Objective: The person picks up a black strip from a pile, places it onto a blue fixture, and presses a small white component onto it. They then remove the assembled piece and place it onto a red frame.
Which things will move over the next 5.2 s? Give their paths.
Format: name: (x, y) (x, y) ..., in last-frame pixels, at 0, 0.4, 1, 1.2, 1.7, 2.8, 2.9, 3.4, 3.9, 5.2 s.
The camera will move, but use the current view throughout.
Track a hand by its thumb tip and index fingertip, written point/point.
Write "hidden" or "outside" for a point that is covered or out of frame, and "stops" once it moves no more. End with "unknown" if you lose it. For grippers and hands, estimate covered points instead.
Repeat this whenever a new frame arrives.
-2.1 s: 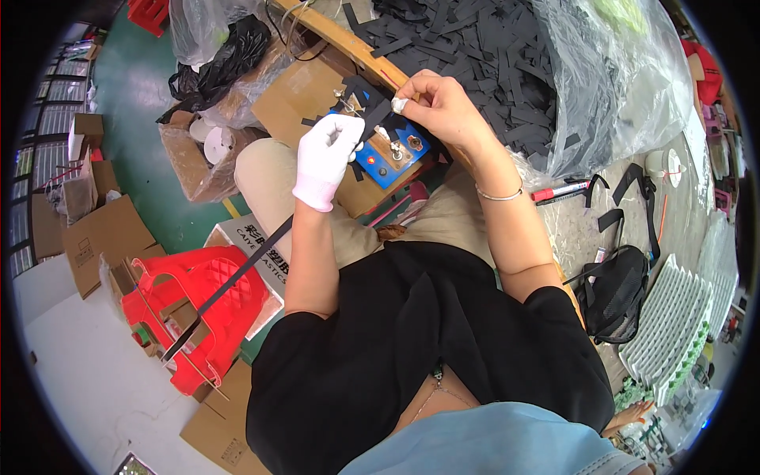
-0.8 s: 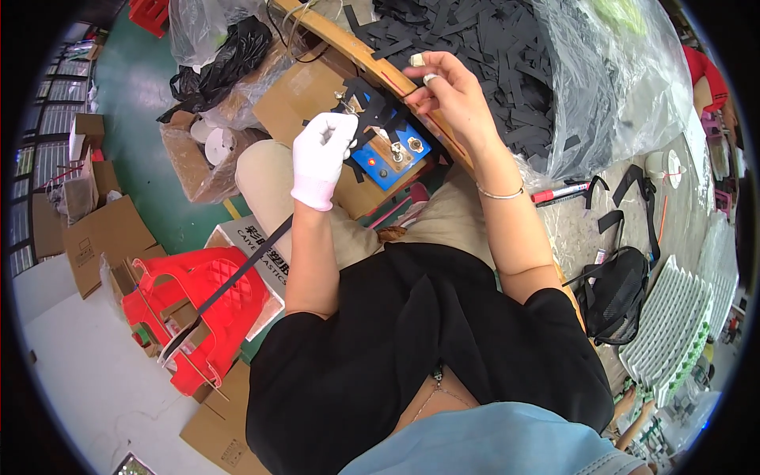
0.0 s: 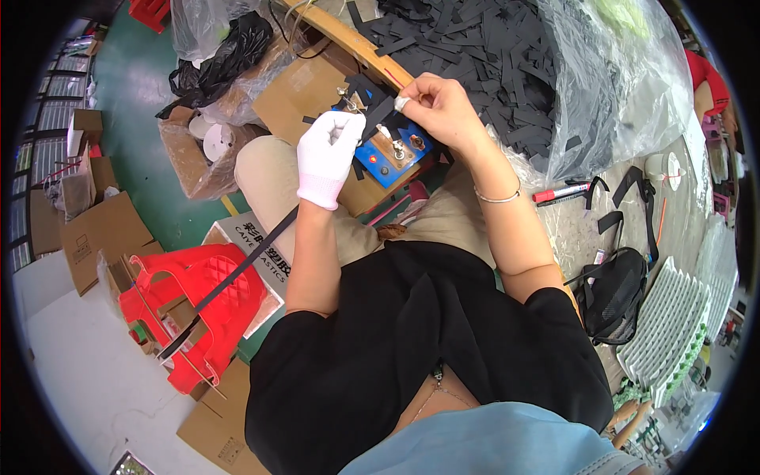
left hand: (360, 123)/(359, 126) (345, 142)/(344, 149) (350, 126)/(350, 130) (360, 122)/(360, 128) (351, 138)/(348, 144) (350, 141)/(348, 148) (352, 140)/(350, 147) (352, 127)/(350, 132) (357, 121)/(354, 126) (363, 125)/(359, 129)
right hand: (401, 105)/(404, 105) (417, 95)/(422, 94) (398, 106)/(402, 102) (400, 107)/(401, 104) (417, 94)/(420, 95) (417, 97)/(422, 97) (417, 97)/(422, 96) (400, 107)/(402, 100) (447, 66)/(445, 58) (406, 109)/(409, 105)

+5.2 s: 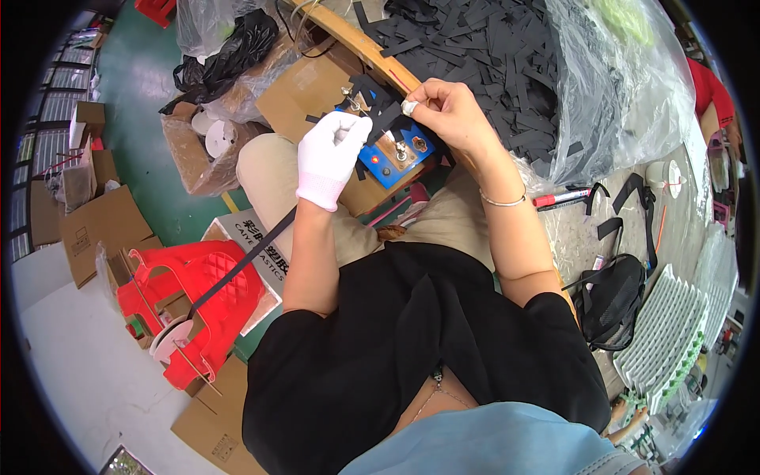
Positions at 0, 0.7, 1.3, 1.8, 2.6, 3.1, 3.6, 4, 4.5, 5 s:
left hand: (366, 125)/(362, 130) (345, 146)/(342, 152) (360, 127)/(358, 132) (351, 142)/(350, 147) (355, 127)/(353, 130) (354, 143)/(352, 148) (350, 142)/(348, 146) (363, 124)/(361, 128) (355, 143)/(353, 149) (346, 134)/(346, 139)
right hand: (409, 111)/(412, 106) (421, 98)/(427, 96) (406, 103)/(409, 106) (421, 98)/(425, 96) (401, 111)/(405, 105) (420, 98)/(424, 95) (418, 99)/(422, 96) (401, 108)/(404, 105) (420, 97)/(422, 96) (415, 94)/(422, 88)

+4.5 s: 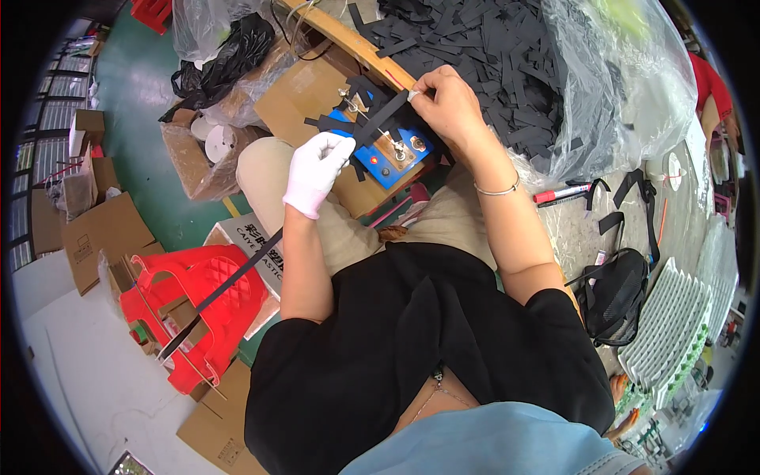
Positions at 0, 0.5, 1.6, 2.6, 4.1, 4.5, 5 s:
left hand: (353, 144)/(351, 150) (344, 135)/(344, 140) (363, 128)/(362, 133) (340, 141)/(342, 146) (350, 131)/(351, 138) (351, 126)/(352, 130) (361, 126)/(361, 134)
right hand: (417, 97)/(420, 95) (412, 93)/(419, 87) (401, 108)/(402, 106) (414, 98)/(419, 93) (397, 107)/(402, 94) (452, 66)/(467, 46) (395, 111)/(395, 110)

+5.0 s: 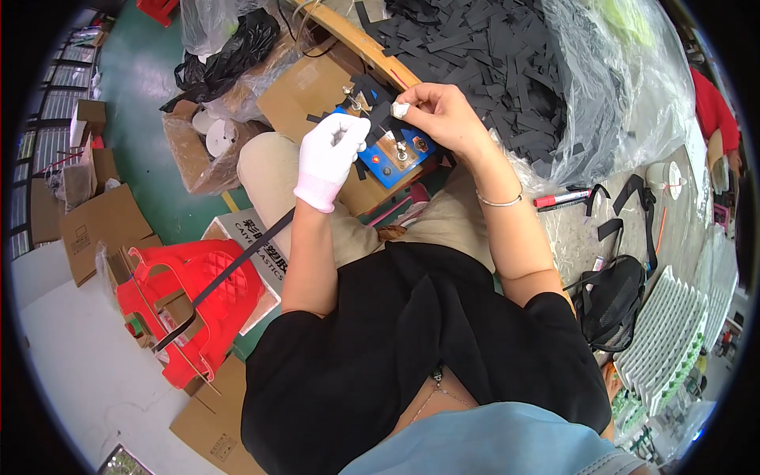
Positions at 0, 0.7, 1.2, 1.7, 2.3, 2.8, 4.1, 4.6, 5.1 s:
long black ribbon: (262, 240) (260, 253) (260, 242) (259, 251) (258, 242) (258, 249) (239, 271) (239, 270) (244, 263)
left hand: (365, 125)/(365, 132) (351, 142)/(349, 150) (362, 127)/(363, 134) (352, 143)/(350, 151) (355, 128)/(356, 132) (357, 138)/(357, 148) (296, 151)/(305, 153) (311, 156)/(317, 157) (320, 155)/(325, 156)
right hand: (400, 111)/(400, 109) (423, 98)/(428, 98) (401, 110)/(404, 108) (422, 97)/(425, 96) (403, 107)/(406, 96) (419, 95)/(422, 92) (448, 149)/(441, 150) (436, 129)/(409, 123) (426, 116)/(401, 114)

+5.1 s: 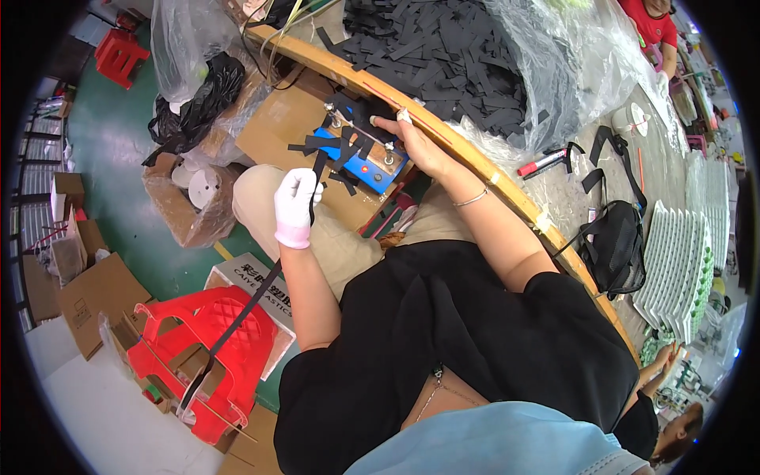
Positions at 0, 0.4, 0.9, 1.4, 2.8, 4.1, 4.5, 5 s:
long black ribbon: (256, 296) (259, 296) (257, 296) (273, 266) (268, 261) (268, 269) (267, 261) (267, 269)
left hand: (310, 176)/(315, 177) (310, 177)/(314, 177) (320, 158)/(321, 158) (357, 125)/(357, 132) (342, 135)/(343, 143) (338, 145)/(339, 154) (344, 131)/(345, 139) (342, 146)/(344, 154)
right hand: (401, 119)/(377, 124) (458, 45)/(413, 43) (444, 46)/(437, 48) (386, 104)/(384, 105) (379, 104)/(381, 106) (391, 103)/(396, 101) (379, 102)/(380, 97) (390, 102)/(395, 101)

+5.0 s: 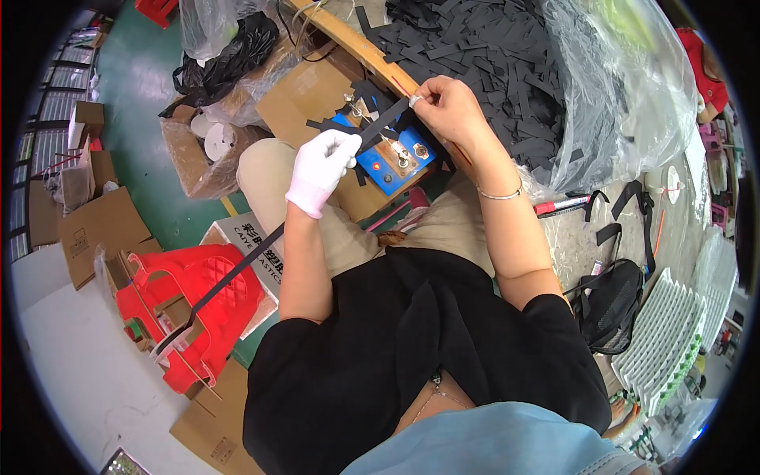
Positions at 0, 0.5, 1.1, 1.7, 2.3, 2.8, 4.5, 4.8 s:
left hand: (358, 140)/(358, 148) (357, 140)/(355, 148) (365, 124)/(365, 131) (360, 141)/(360, 148) (358, 141)/(357, 150) (357, 127)/(358, 136) (363, 124)/(364, 131) (369, 122)/(371, 127)
right hand: (419, 103)/(425, 102) (419, 102)/(427, 97) (415, 98)/(420, 77) (417, 102)/(421, 98) (419, 103)/(422, 101) (398, 112)/(401, 106) (414, 80)/(405, 78) (410, 105)/(400, 87)

